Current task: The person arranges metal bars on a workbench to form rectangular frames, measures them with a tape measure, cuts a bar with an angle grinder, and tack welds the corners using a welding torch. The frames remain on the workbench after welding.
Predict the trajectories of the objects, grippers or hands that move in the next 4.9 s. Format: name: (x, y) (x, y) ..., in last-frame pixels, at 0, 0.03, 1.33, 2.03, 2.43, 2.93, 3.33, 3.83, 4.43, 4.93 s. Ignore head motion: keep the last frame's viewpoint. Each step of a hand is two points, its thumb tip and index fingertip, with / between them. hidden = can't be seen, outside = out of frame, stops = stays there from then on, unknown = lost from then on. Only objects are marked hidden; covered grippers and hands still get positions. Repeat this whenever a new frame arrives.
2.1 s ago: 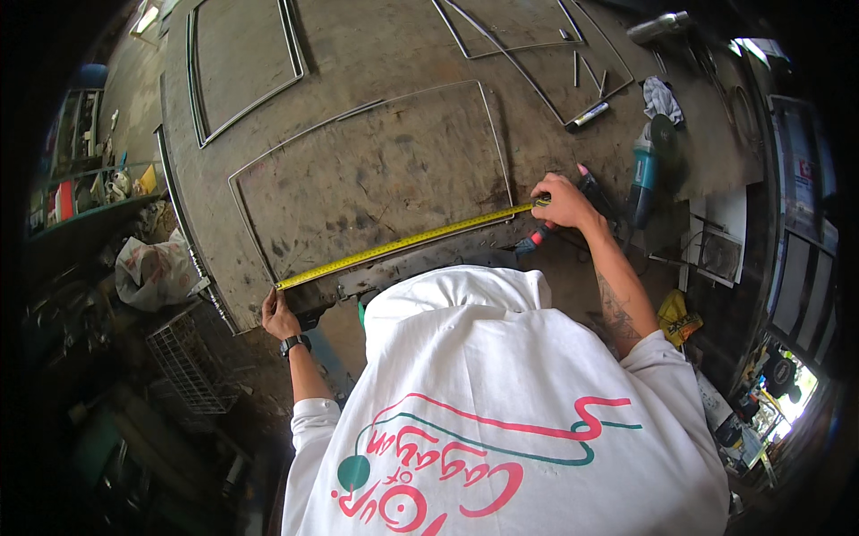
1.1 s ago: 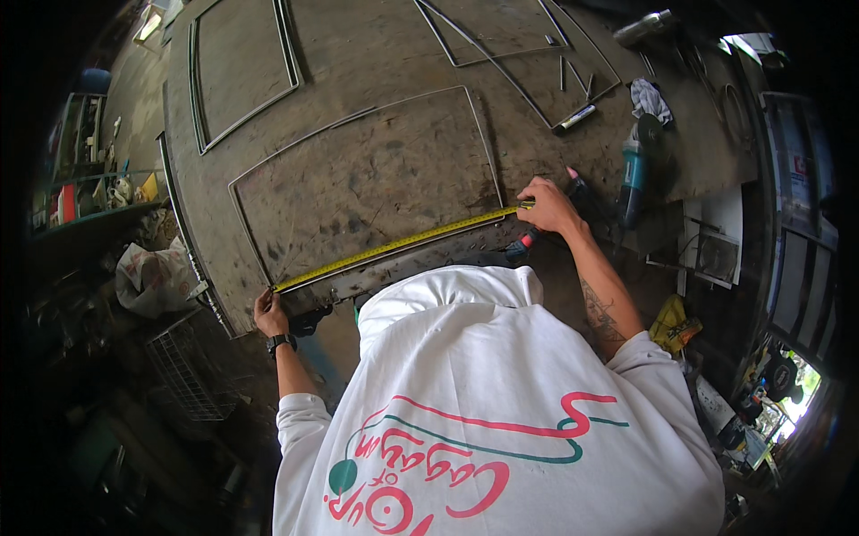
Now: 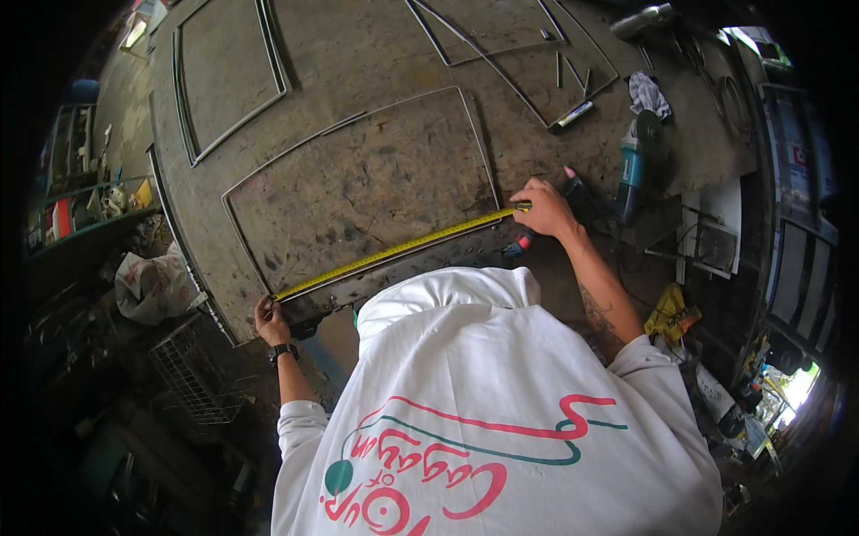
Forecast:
yellow tape measure: (397, 248) (397, 247) (399, 248) (349, 141) (346, 141) (345, 144) (353, 142) (360, 139) (371, 135) (369, 130)
left hand: (274, 301)/(267, 293) (274, 300)/(267, 292) (274, 301)/(267, 292) (229, 219)/(226, 214) (240, 221)/(233, 214) (236, 220)/(224, 216) (237, 221)/(230, 214) (233, 222)/(228, 216) (222, 231)/(216, 225) (223, 226)/(217, 221)
right hand: (517, 215)/(515, 200) (517, 214)/(515, 200) (517, 213)/(513, 200) (481, 94)/(481, 85) (497, 91)/(498, 84) (486, 92)/(489, 84) (487, 93)/(489, 83) (481, 94)/(482, 85) (482, 95)/(485, 70) (496, 87)/(511, 62)

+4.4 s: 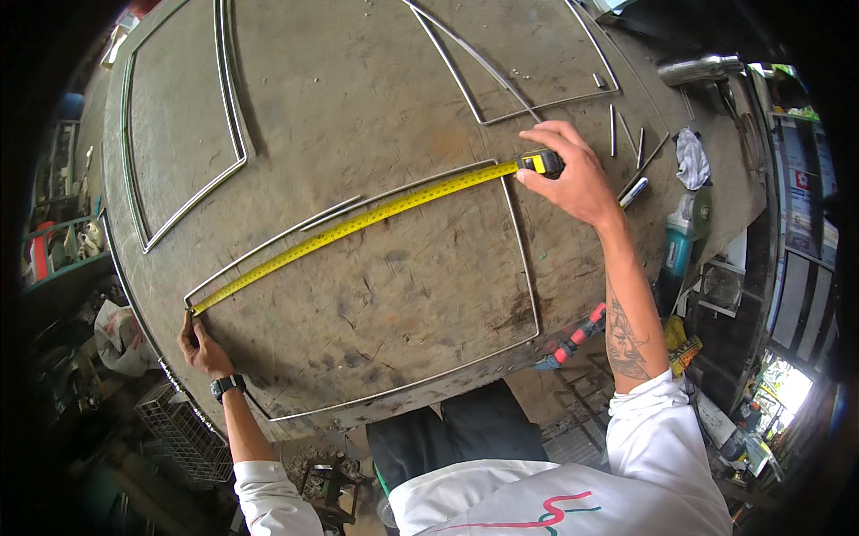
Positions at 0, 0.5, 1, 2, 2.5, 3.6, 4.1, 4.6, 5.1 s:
right hand: (526, 172)/(530, 133) (548, 165)/(572, 130) (525, 158)/(550, 129) (507, 182)/(555, 127) (507, 182)/(554, 127) (518, 184)/(551, 126) (526, 167)/(554, 126) (527, 170)/(557, 131) (516, 179)/(557, 129)

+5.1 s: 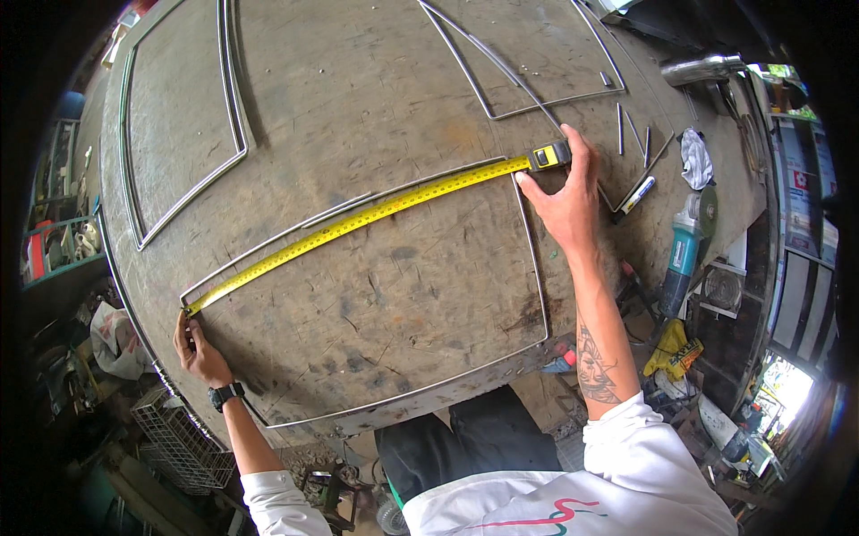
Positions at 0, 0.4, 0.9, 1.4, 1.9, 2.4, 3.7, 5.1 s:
yellow tape measure: (374, 213) (375, 212) (373, 213) (376, 212) (380, 209) (383, 209) (387, 209) (343, 220)
left hand: (192, 322)/(182, 312) (191, 321)/(180, 311) (190, 323)/(180, 312) (191, 324)/(180, 313) (189, 325)/(180, 314) (178, 333)/(170, 322) (179, 334)/(172, 324) (191, 308)/(183, 298)
right hand: (525, 177)/(567, 126) (521, 180)/(568, 125) (522, 178)/(567, 123) (520, 181)/(569, 124) (518, 181)/(567, 123) (514, 183)/(563, 123) (522, 172)/(562, 123) (555, 150)/(578, 127)

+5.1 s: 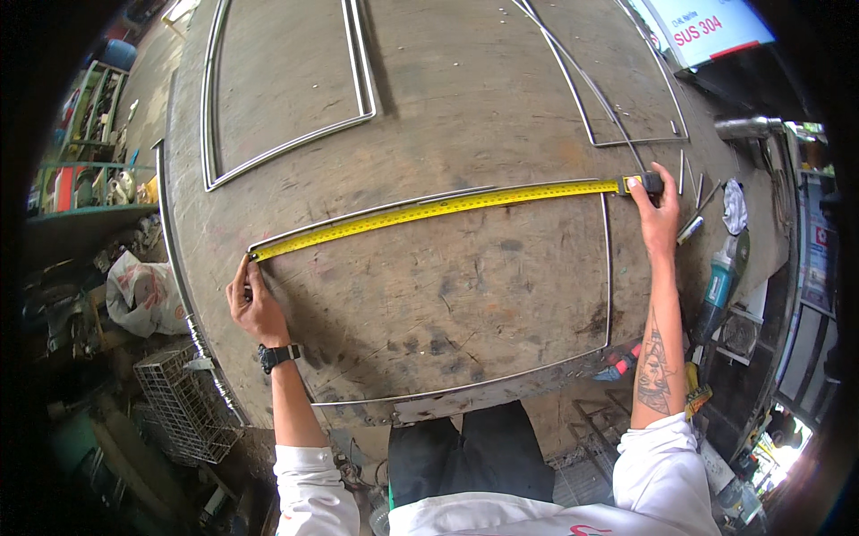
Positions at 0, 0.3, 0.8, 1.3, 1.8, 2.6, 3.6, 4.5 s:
yellow tape measure: (450, 205) (468, 201) (481, 199) (482, 205) (485, 204) (433, 214) (443, 208) (446, 225)
teal angle grinder: (721, 281) (721, 281) (721, 281) (721, 281) (721, 281) (721, 281) (723, 297) (644, 466)
bent metal bar frame with overlapping ends: (443, 295) (451, 287) (459, 285) (457, 286) (460, 285) (445, 293) stops
left hand: (250, 268)/(242, 256) (243, 272)/(238, 260) (224, 278)/(221, 268) (216, 287)/(212, 278) (220, 285)/(215, 276) (225, 281)/(221, 272) (244, 273)/(239, 265) (263, 294)/(262, 286)
right hand: (629, 180)/(647, 163) (619, 181)/(646, 160) (610, 184)/(650, 169) (606, 187)/(649, 171) (607, 188)/(649, 171) (622, 207)/(652, 191) (712, 308)/(715, 308) (625, 467)/(632, 436)

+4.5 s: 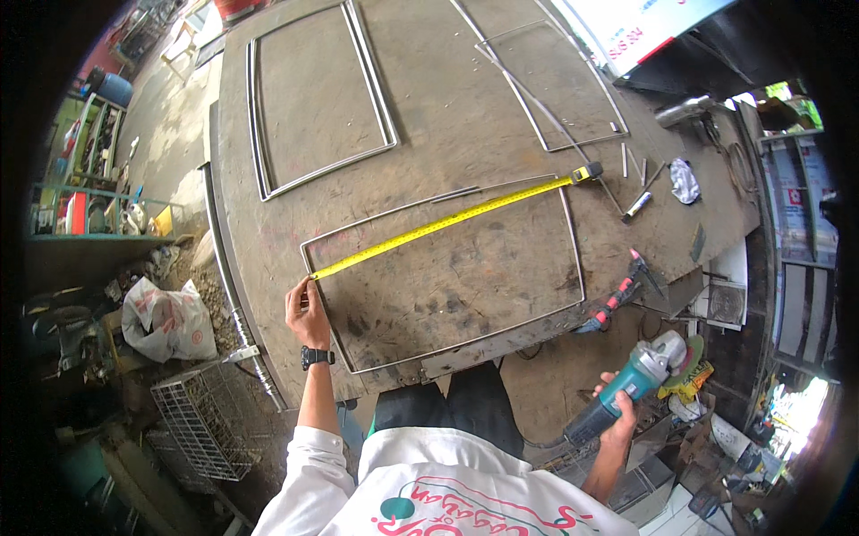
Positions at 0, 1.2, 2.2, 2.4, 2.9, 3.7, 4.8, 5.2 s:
yellow tape measure: (450, 221) (430, 223) (448, 217) (461, 208) (472, 206) stops
teal angle grinder: (635, 385) (659, 229) stops
bent metal bar frame with overlapping ends: (447, 272) (447, 272) (447, 272) (447, 272) (463, 272) stops
left hand: (309, 282)/(306, 276) (281, 271)/(279, 266) (293, 277)/(288, 269) (294, 276)/(290, 268) (286, 281)/(280, 273) (268, 286)/(262, 278) stops
right hand: (621, 392)/(622, 370) (642, 244)/(659, 242) (594, 193)/(589, 175) (589, 181)/(589, 164) (568, 183)/(597, 151) (563, 185)/(599, 162) stops

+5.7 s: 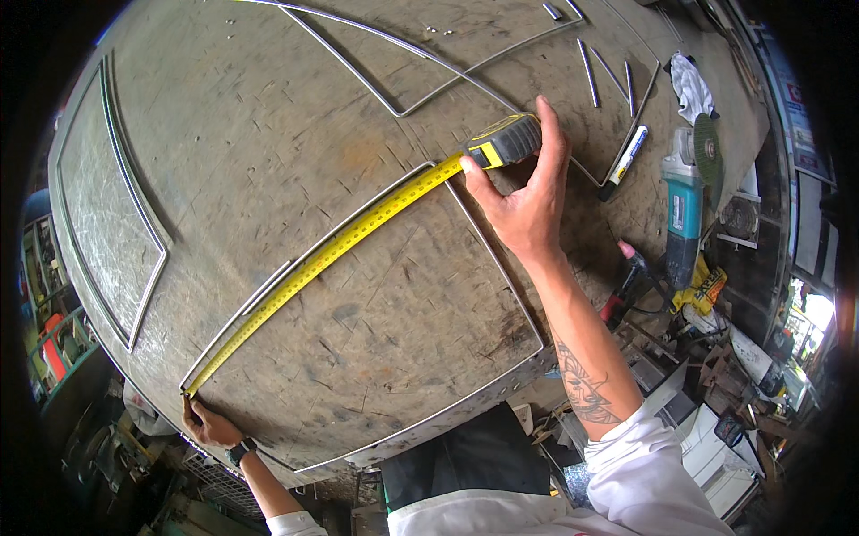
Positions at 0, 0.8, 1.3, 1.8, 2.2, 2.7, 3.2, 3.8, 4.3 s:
yellow tape measure: (341, 244) (328, 258) (320, 260) (318, 257) (319, 255) (313, 266) (301, 280) (295, 295) (338, 336)
bent metal bar frame with overlapping ends: (368, 326) (366, 328) (362, 338) (358, 339) (358, 339) (373, 325) (363, 336) (357, 341) (359, 333)
left hand: (191, 402)/(184, 396) (191, 393)/(193, 390) (194, 387)/(192, 383) (194, 388)/(188, 383) (195, 387)/(191, 383) (196, 388)/(192, 383) (196, 387)/(191, 382) (204, 417)/(195, 407) (220, 421)/(217, 414)
right hand: (465, 164)/(543, 99) (475, 159)/(534, 98) (490, 149)/(528, 93) (494, 146)/(533, 91) (495, 145)/(534, 90) (469, 165)/(495, 111) (271, 281)/(276, 277) (277, 276)/(278, 273) (280, 267)/(282, 270)

